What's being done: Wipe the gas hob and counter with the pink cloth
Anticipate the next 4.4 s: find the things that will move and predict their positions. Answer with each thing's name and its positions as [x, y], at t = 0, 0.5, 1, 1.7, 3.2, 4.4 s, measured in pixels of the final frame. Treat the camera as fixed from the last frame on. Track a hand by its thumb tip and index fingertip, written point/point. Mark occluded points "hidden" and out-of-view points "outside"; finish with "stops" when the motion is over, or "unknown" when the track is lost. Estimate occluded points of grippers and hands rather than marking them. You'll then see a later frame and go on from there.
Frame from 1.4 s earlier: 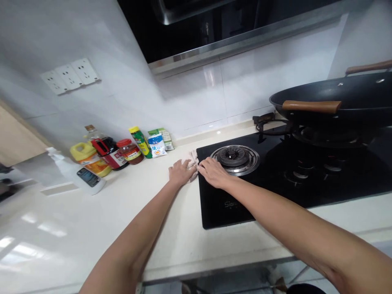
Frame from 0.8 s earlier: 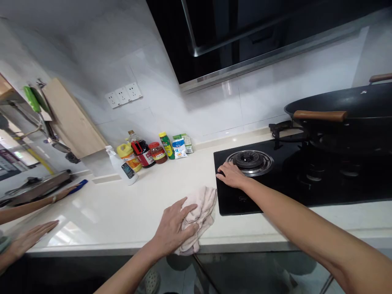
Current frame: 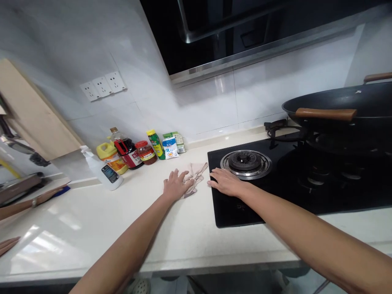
pink cloth: [192, 177] [199, 162] [203, 179] [168, 192] [200, 213] [222, 182]
left hand: [192, 181]/[188, 172] [202, 162]/[196, 158] [210, 183]/[205, 174] [165, 198]/[161, 189] [199, 187]/[201, 185] [200, 182]/[202, 179]
right hand: [208, 182]/[209, 178] [209, 182]/[209, 173] [210, 173]/[212, 179] [209, 183]/[209, 181] [206, 179]/[203, 176] [210, 189]/[215, 182]

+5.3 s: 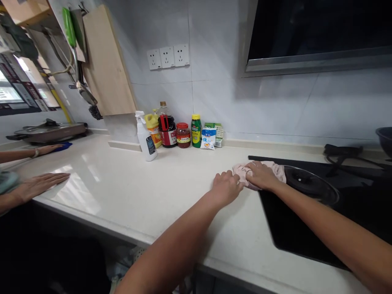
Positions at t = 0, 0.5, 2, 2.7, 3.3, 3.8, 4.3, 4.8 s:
pink cloth: [258, 174] [326, 225] outside [266, 192] [255, 200] [244, 208] [247, 221] [253, 165]
left hand: [243, 183]/[238, 183] [248, 193]/[248, 193] [250, 191]/[248, 193] [252, 183]/[252, 182] [259, 180]/[251, 177] [246, 172]/[243, 175] [248, 173]/[245, 181] [250, 178]/[247, 179]
right hand: [247, 174]/[246, 168] [316, 224]/[304, 206] [367, 253]/[348, 228] [245, 191]/[240, 182] unknown

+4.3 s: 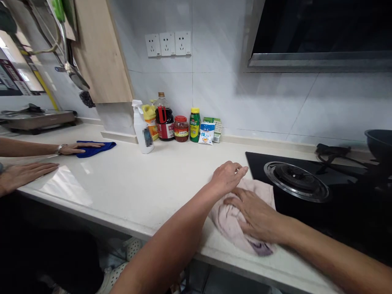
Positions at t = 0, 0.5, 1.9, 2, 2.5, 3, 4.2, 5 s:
pink cloth: [244, 214] [249, 161] [275, 205] [275, 205] [277, 198] [243, 199] [223, 151] [245, 191]
left hand: [247, 168]/[244, 176] [249, 173]/[245, 174] [282, 222]/[280, 191] [281, 223]/[278, 194] [292, 211]/[273, 192] [245, 206]/[240, 190] [233, 151]/[221, 146] [251, 194]/[247, 184]
right hand: [240, 221]/[224, 205] [239, 160]/[242, 156] [286, 171]/[279, 179] [282, 173]/[282, 185] [289, 169]/[290, 181] [287, 171]/[289, 183] [265, 181]/[263, 186] [270, 172]/[265, 178]

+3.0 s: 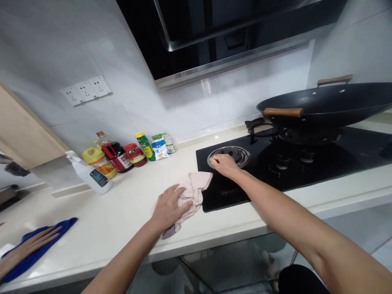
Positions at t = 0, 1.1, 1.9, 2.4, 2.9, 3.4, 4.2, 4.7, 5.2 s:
pink cloth: [188, 196] [177, 161] [191, 189] [191, 172] [192, 167] [210, 186] [205, 158] [202, 160] [222, 196]
left hand: [189, 202]/[186, 190] [183, 158]/[176, 157] [195, 189]/[193, 181] [196, 169]/[192, 165] [191, 159]/[191, 159] [209, 182]/[212, 183] unknown
right hand: [211, 159]/[216, 168] [202, 174]/[204, 177] [203, 165]/[204, 170] [202, 164]/[203, 168] [203, 160]/[203, 165] [206, 158]/[206, 163] [204, 158]/[204, 161] [207, 151]/[207, 155] [205, 154]/[206, 160]

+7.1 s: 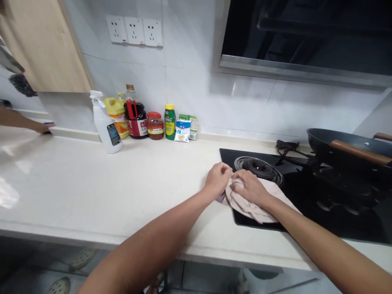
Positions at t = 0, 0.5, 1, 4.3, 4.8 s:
pink cloth: [254, 198] [256, 192] [288, 218] hidden [231, 151]
left hand: [230, 172]/[231, 174] [242, 185]/[241, 184] [246, 192]/[243, 190] [258, 194]/[252, 188] [260, 196]/[252, 187]
right hand: [233, 186]/[232, 181] [232, 180]/[230, 177] [272, 201]/[271, 194] unknown

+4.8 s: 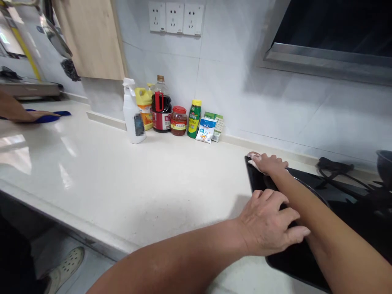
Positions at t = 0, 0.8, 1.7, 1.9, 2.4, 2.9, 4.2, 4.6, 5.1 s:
pink cloth: [260, 160] hidden [334, 209] [339, 201] [348, 213] [384, 280] outside outside [315, 238]
left hand: [312, 235]/[297, 217] [285, 198]/[280, 188] [285, 205]/[281, 203] [288, 209]/[281, 205] [294, 217]/[286, 214] [289, 217]/[282, 218] [286, 226]/[283, 220] [286, 229]/[282, 221] [290, 219]/[283, 214]

